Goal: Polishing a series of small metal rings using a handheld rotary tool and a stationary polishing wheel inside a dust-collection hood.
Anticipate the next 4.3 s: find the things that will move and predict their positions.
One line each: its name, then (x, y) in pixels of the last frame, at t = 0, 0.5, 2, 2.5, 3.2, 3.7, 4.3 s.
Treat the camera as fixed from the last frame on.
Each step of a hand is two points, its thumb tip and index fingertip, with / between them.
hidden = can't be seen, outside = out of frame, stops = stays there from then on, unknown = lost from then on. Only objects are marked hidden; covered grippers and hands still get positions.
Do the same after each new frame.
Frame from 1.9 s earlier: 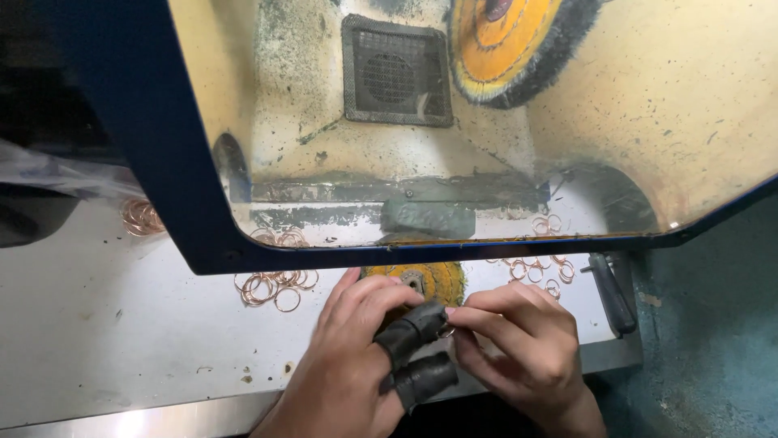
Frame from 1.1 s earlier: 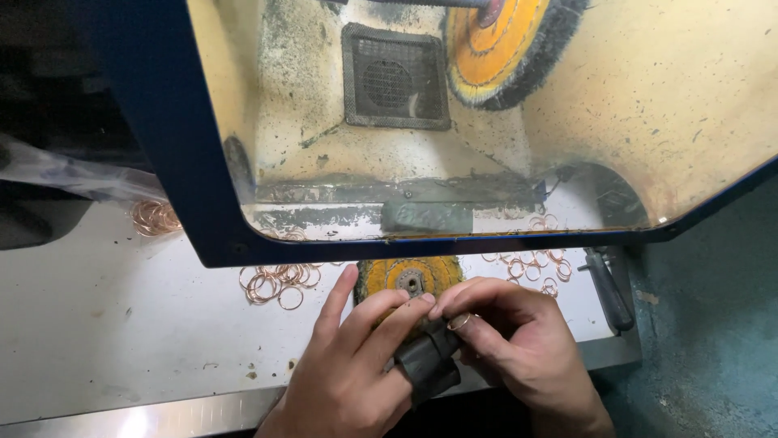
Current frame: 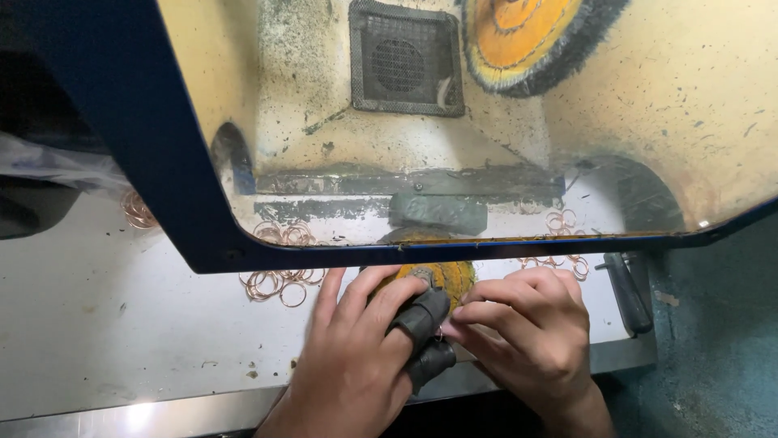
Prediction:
left hand: (426, 348)/(427, 311) (420, 356)/(424, 326) (410, 359)/(419, 338) (403, 366)/(412, 344) (395, 363)/(402, 357) (412, 344)/(420, 338) (409, 361)/(412, 342)
right hand: (448, 321)/(462, 317) (449, 319)/(475, 322) (456, 310)/(458, 276) (471, 319)/(457, 309) (442, 325)/(463, 312) (444, 323)/(467, 330) (450, 328)/(469, 335)

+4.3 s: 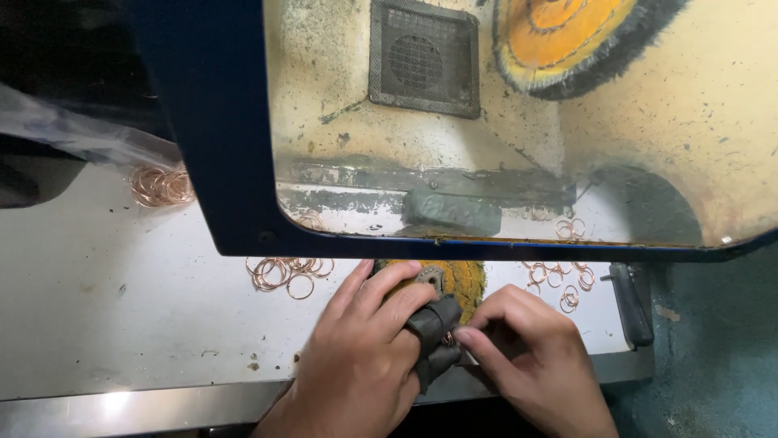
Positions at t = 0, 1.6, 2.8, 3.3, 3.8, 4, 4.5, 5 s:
handheld rotary tool: hidden hidden hidden hidden (516, 375) (507, 300) (494, 297) (547, 338)
left hand: (416, 361)/(420, 343) (403, 366)/(420, 344) (407, 358)/(417, 356) (435, 355)/(433, 334) (417, 351)/(439, 318) (406, 354)/(439, 324) (414, 358)/(449, 328) (411, 358)/(445, 328)
right hand: (458, 330)/(476, 338) (485, 347)/(455, 334) unknown

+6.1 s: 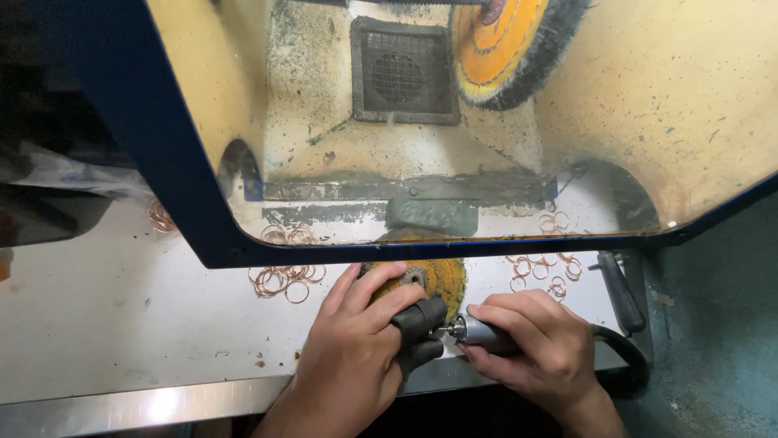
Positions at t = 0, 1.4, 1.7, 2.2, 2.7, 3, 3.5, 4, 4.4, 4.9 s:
left hand: (400, 344)/(433, 317) (416, 341)/(434, 317) (396, 352)/(429, 316) (398, 352)/(425, 322) (406, 345)/(436, 317) (412, 343)/(439, 313) (399, 350)/(428, 322) (396, 350)/(429, 320) (397, 352)/(417, 332) (396, 358)/(419, 330)

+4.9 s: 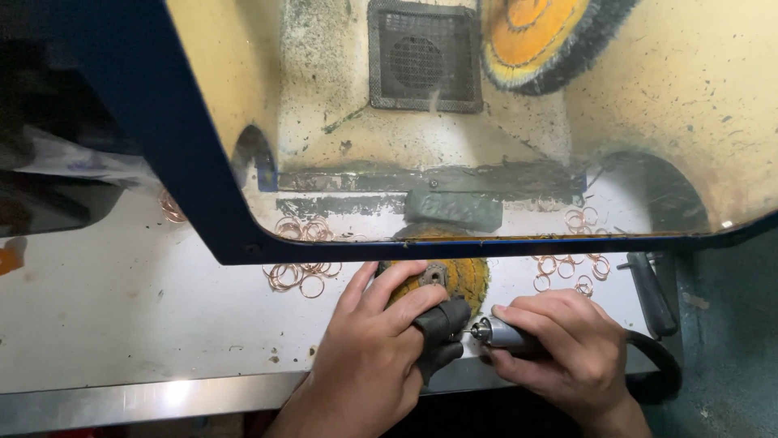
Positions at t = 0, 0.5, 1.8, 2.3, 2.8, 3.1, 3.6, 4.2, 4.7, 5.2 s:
handheld rotary tool: (511, 336) (562, 335) (573, 325) hidden hidden hidden hidden hidden hidden hidden
small copper ring: hidden hidden hidden hidden hidden hidden hidden (473, 306) (454, 314) (450, 318)
left hand: (412, 357)/(437, 330) (414, 367)/(429, 348) (324, 311)/(287, 279) (270, 314)/(250, 288) (229, 305)/(236, 258) (241, 310)/(244, 266) (249, 317)/(250, 267) (281, 322)/(255, 288) (395, 407)/(413, 341) (437, 373)/(444, 315)
right hand: (488, 340)/(502, 311) (524, 343)/(559, 309) (540, 333)/(570, 296) unknown

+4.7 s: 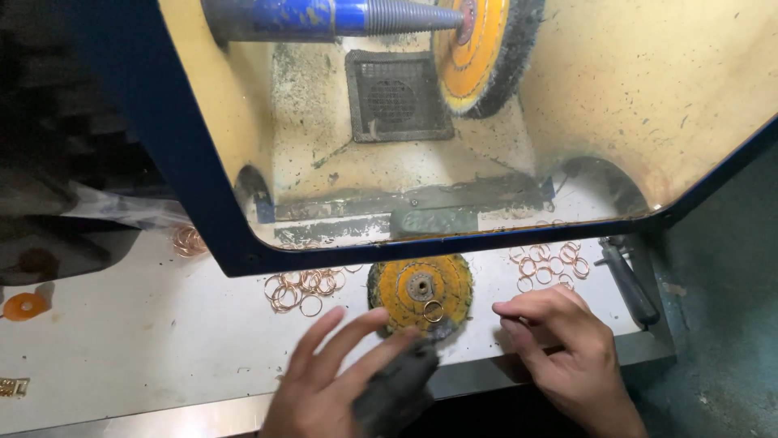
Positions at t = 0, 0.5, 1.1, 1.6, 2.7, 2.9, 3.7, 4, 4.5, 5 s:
small copper ring: (434, 311) (430, 316) (429, 331) (430, 336) stops
small copper ring: hidden hidden hidden hidden hidden hidden (531, 271) (465, 319) (448, 332) (437, 334)
left hand: (386, 401)/(399, 340) (426, 371)/(428, 316) (411, 376)/(399, 322) (399, 357)/(420, 324) (402, 361)/(419, 325) (412, 356)/(429, 317) (415, 354)/(425, 326) (405, 366)/(423, 332) (403, 367)/(418, 339) (403, 359)/(421, 338)
right hand: (507, 322)/(499, 312) (438, 323)/(433, 300) (438, 341)/(441, 331) (451, 354)/(442, 334) (586, 257)/(590, 252) (569, 273)/(569, 257) (526, 285)/(530, 277) (468, 323)/(473, 316) (455, 330)/(450, 319) (435, 314)/(463, 320)

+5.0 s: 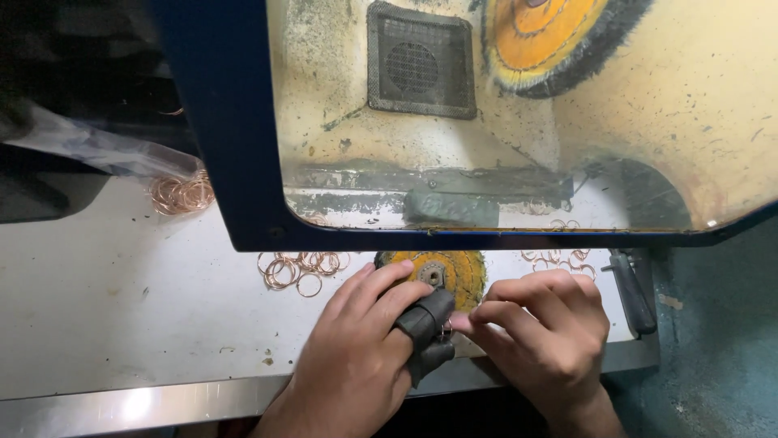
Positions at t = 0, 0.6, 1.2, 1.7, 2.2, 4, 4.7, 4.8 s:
handheld rotary tool: hidden hidden hidden hidden hidden (544, 359) (526, 278) (556, 299)
small copper ring: (444, 331) (440, 334) (437, 346) (441, 341) (442, 340) (464, 337) (461, 293) (469, 318)
small copper ring: (447, 328) (444, 333) (439, 346) (443, 341) (445, 340) (467, 338) (464, 293) (472, 318)
left hand: (406, 351)/(427, 330) (407, 361)/(424, 331) (408, 356)/(425, 329) (406, 358)/(421, 338) (400, 363)/(420, 337) (445, 346)/(456, 329) (418, 318)/(441, 294) (456, 334)/(455, 318)
right hand: (450, 308)/(479, 317) (457, 331)/(462, 318) (440, 345)/(452, 344) (463, 340)/(448, 335) (464, 340)/(451, 330) (529, 366)/(554, 341) (500, 291)/(532, 256) (521, 310)/(561, 276)

